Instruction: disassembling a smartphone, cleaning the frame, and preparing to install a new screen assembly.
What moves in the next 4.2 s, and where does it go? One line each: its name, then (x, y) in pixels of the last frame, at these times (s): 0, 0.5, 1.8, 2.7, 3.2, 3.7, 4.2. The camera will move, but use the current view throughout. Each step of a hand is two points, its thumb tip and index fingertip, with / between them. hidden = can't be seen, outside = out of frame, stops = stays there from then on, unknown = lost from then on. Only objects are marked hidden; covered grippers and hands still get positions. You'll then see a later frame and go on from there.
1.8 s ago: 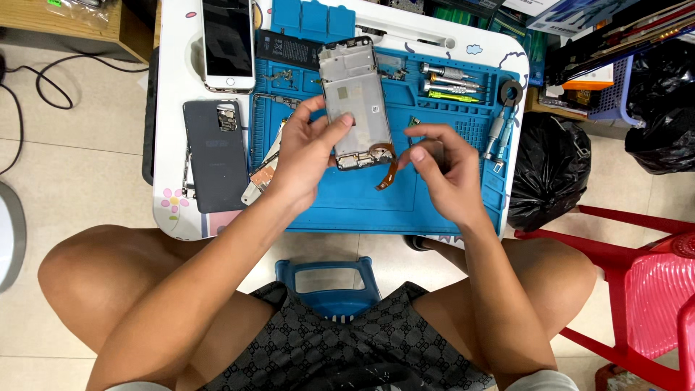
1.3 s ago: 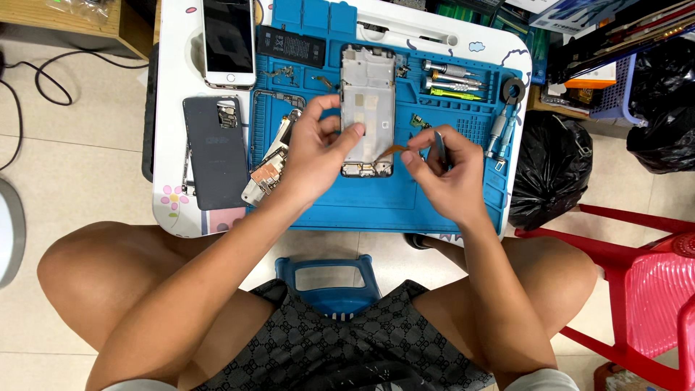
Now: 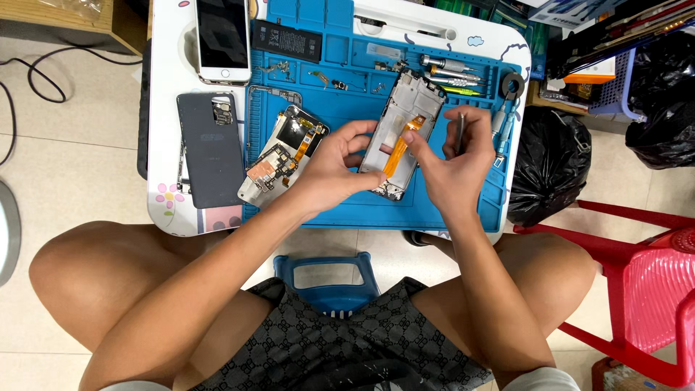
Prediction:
grey phone mid-frame with flex cable: (403, 134) (409, 136) (360, 162) (366, 160) stops
metal tweezers: (459, 133) (458, 131) (412, 135) (402, 158) (419, 155) (405, 200) (396, 170)
phone motherboard: (273, 166) (273, 166) (275, 165) (343, 161) (364, 164) (368, 153) (353, 159)
left hand: (384, 179)/(384, 126) (389, 187)/(388, 132) (276, 177)/(263, 141) (360, 183)/(339, 179) (356, 171)/(362, 160) (323, 144)/(329, 122) (295, 168)/(273, 118)
right hand: (411, 127)/(444, 118) (404, 124)/(419, 110) (380, 145)/(401, 120) (365, 163)/(366, 168) (382, 157)/(386, 161) (391, 162)/(381, 167) (367, 158)/(367, 159)

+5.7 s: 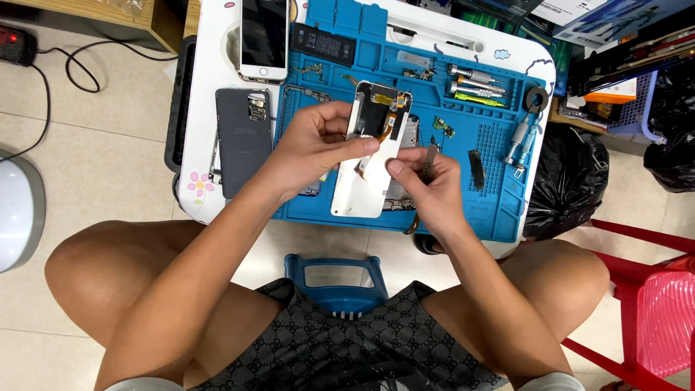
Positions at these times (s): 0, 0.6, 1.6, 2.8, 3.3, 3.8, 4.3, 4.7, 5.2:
metal tweezers: (429, 161) (486, 161) (403, 227) (394, 236) (390, 238) (387, 242) (386, 246) (391, 238) (400, 225)
screen assembly with orange flex cable: (370, 150) (365, 134) (355, 133) (355, 142) (353, 142) (351, 144) (353, 144) (356, 145) (361, 147)
left hand: (377, 148)/(372, 125) (348, 96)/(396, 102) (363, 105)/(397, 117) (354, 117)/(374, 125) (353, 115)/(372, 124) (351, 116)/(373, 126) (353, 118)/(373, 126) (358, 112)/(382, 123) (367, 121)/(378, 123)
right hand: (389, 163)/(389, 159) (477, 140)/(431, 140) (372, 213)/(368, 209) (365, 218)/(359, 215) (361, 217)/(354, 214) (362, 220)/(353, 216) (362, 217)/(351, 212) (363, 215)/(356, 213) (367, 213)/(363, 206)

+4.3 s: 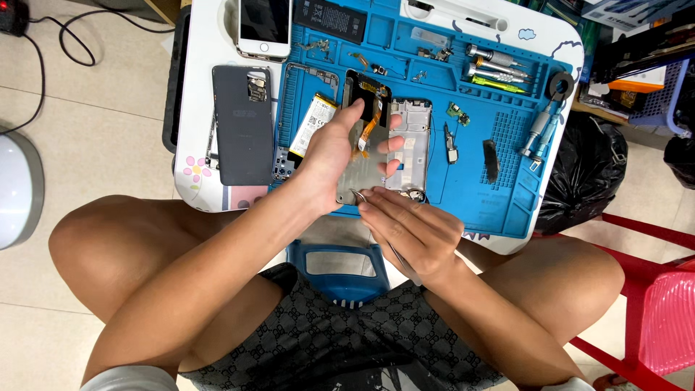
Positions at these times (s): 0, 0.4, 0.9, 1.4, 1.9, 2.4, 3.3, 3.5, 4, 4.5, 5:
metal tweezers: (393, 248) (399, 240) (409, 225) (407, 220) (407, 222) (412, 224) (428, 207) (432, 203) (448, 192) (467, 179) (499, 166)
screen assembly with orange flex cable: (363, 138) (366, 138) (370, 139) (379, 145) (382, 152) (383, 153) (389, 160) (390, 162) (393, 168) (393, 172) (392, 177)
left hand: (362, 105)/(383, 113) (368, 98)/(393, 111) (377, 109)/(388, 110) (398, 107)/(391, 98) (400, 117)/(386, 105) (397, 115)/(389, 111) (420, 126)/(398, 112) (411, 126)/(392, 113) (407, 124)/(392, 117) (407, 126)/(402, 129) (404, 134)/(399, 136)
right hand: (368, 215)/(356, 209) (370, 213)/(362, 211) (375, 212)/(371, 204) (373, 210)/(367, 202) (366, 213)/(360, 211) (373, 213)/(369, 212) (391, 192)/(386, 191) (398, 188)/(393, 186) (411, 177)/(405, 173) (433, 160)/(428, 155) (465, 146)/(458, 141)

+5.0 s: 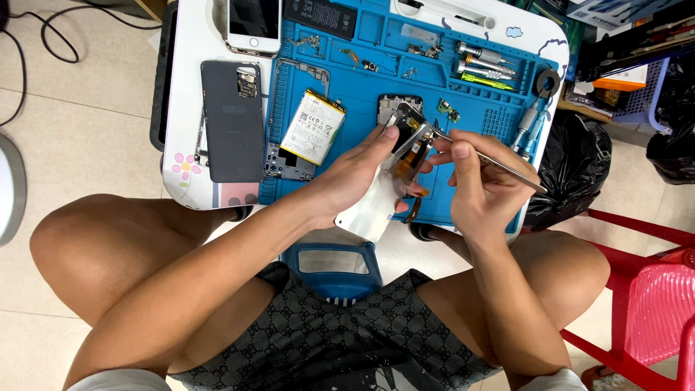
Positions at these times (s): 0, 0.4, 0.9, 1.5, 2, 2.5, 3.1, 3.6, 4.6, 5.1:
metal tweezers: (489, 160) (494, 153) (508, 146) (515, 142) (521, 142) (526, 141) (528, 139) (509, 180) (434, 246) (425, 234)
screen assembly with orange flex cable: (384, 173) (386, 177) (386, 171) (381, 162) (379, 159) (379, 158) (379, 158) (375, 154) (398, 147) (391, 136)
left hand: (396, 129)/(391, 132) (395, 128)/(382, 125) (400, 120)/(395, 123) (387, 115)/(385, 119) (383, 111)/(384, 114) (382, 107)/(381, 111) (379, 109)/(378, 112) (374, 104)/(378, 101) (386, 113)/(428, 110) (367, 98)/(429, 97)
right hand: (456, 141)/(449, 136) (462, 133)/(454, 127) (479, 126)/(470, 119) (489, 121)/(478, 115) (494, 119)/(483, 115) (498, 119)/(487, 112) (501, 117)/(490, 112) (480, 169)/(471, 159) (397, 245)/(387, 239) (392, 232)/(385, 227)

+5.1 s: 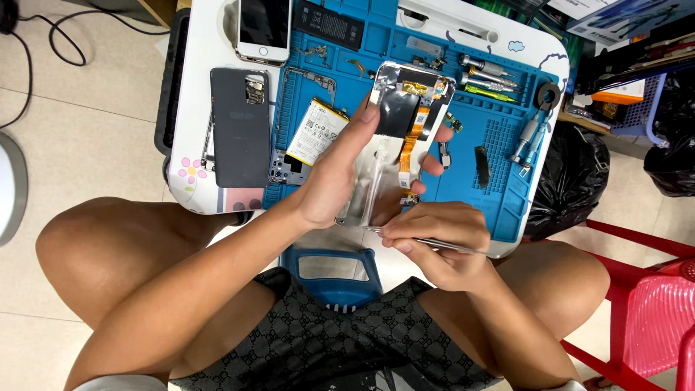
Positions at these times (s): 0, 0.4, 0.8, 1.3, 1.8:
metal tweezers: (428, 241) (415, 245) (423, 241) (455, 248) (517, 193)
screen assembly with orange flex cable: (396, 144) (391, 140) (392, 141) (394, 144) (405, 160)
left hand: (374, 107)/(433, 107) (369, 102)/(424, 103) (379, 110)/(414, 101) (391, 150)/(408, 112) (395, 174)/(416, 135)
right hand: (396, 238)/(388, 234) (381, 235)/(375, 231) (387, 236)/(379, 229) (423, 247)/(408, 239) (501, 183)/(483, 173)

